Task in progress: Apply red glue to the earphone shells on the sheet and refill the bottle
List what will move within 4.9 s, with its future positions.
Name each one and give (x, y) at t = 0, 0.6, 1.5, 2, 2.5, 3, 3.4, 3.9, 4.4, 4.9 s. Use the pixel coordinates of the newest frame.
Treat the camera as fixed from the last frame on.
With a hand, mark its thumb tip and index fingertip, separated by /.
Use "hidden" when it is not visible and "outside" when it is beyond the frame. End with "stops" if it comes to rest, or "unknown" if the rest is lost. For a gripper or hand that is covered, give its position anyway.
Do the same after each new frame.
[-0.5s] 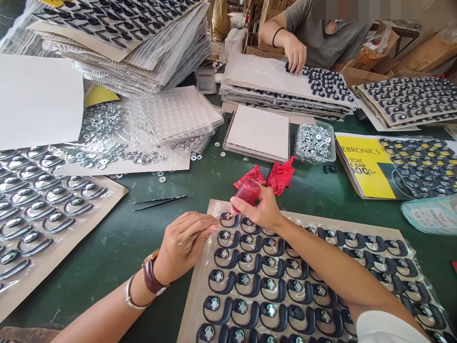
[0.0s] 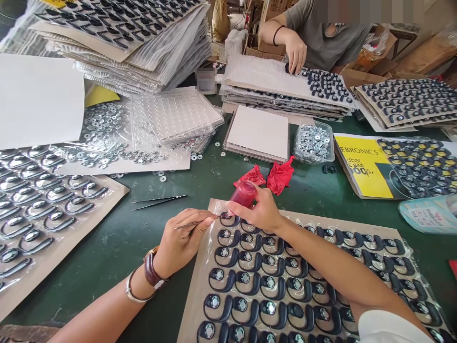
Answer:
red glue squeeze bottle: (243, 195) (247, 210) (248, 210) (246, 209) (250, 210) (247, 214) (242, 217) (249, 223) (243, 233) (246, 230)
thin metal applicator tool: (195, 223) (209, 275) (210, 274) (209, 273) (200, 272) (194, 251) (191, 261) (206, 306) stops
left hand: (209, 221)/(217, 220) (223, 276)/(226, 263) (225, 272)/(228, 261) (222, 268)/(227, 259) (215, 259)/(223, 254) (204, 246)/(215, 245) (206, 255)/(216, 254) (221, 298)/(225, 284) stops
right hand: (227, 205)/(235, 202) (231, 218)/(235, 219) (230, 218)/(236, 215) (229, 218)/(237, 213) (233, 217)/(241, 218) (229, 223)/(237, 223) (224, 230)/(238, 223) (233, 233)/(236, 230) (224, 246)/(232, 237) (228, 239)/(235, 234)

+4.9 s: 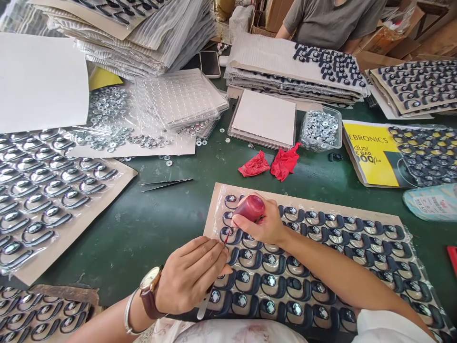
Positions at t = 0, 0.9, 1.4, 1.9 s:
thin metal applicator tool: (215, 273) (208, 268) (201, 264) (196, 250)
left hand: (229, 268)/(231, 256) (220, 261)/(228, 253) (217, 252)/(226, 249) (212, 243)/(222, 243)

